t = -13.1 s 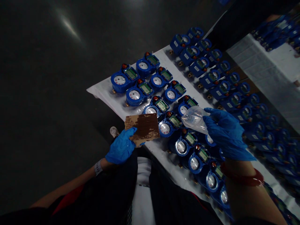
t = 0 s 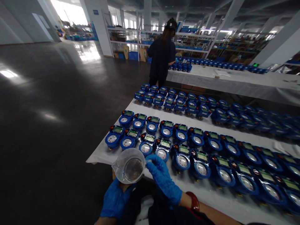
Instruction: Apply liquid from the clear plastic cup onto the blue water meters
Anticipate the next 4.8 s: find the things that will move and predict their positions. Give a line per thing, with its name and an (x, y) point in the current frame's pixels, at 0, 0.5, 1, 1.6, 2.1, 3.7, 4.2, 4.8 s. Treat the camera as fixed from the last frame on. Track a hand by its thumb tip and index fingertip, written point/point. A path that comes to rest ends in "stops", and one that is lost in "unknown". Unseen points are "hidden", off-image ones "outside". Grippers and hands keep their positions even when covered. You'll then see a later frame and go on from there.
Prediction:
clear plastic measuring cup: (130, 166) (133, 167) (128, 169) (128, 167) (128, 167) hidden hidden (180, 129)
stained brown cardboard piece: (123, 182) (119, 179) (115, 175) (116, 177) (116, 176) (127, 174) (131, 171) (135, 166)
right hand: (147, 162)/(145, 161) (148, 163)/(146, 159) (143, 164)/(142, 162) (142, 164)/(142, 164) (141, 165)/(141, 166) unknown

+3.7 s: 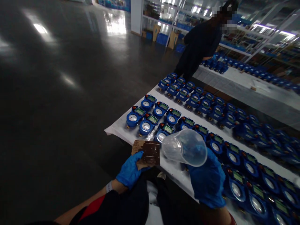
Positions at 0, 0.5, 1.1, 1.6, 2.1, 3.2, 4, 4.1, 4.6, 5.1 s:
clear plastic measuring cup: hidden hidden (213, 131) (207, 133) (204, 134) stops
stained brown cardboard piece: (146, 154) (149, 153) (152, 149) (153, 149) stops
left hand: (149, 163)/(144, 152) (151, 162)/(147, 152) (153, 159)/(149, 150) (154, 159)/(150, 150) (153, 159)/(149, 151) (152, 158)/(149, 149) stops

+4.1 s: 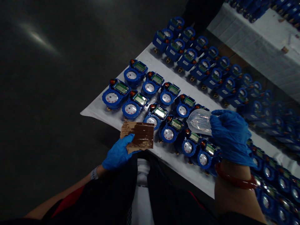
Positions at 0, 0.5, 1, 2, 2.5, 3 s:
clear plastic measuring cup: (200, 121) (201, 121) (202, 122) (206, 121) (206, 117) (206, 112)
right hand: (212, 115)/(208, 119) (214, 116)/(210, 117) (215, 117)/(212, 117) (221, 116)/(218, 116) unknown

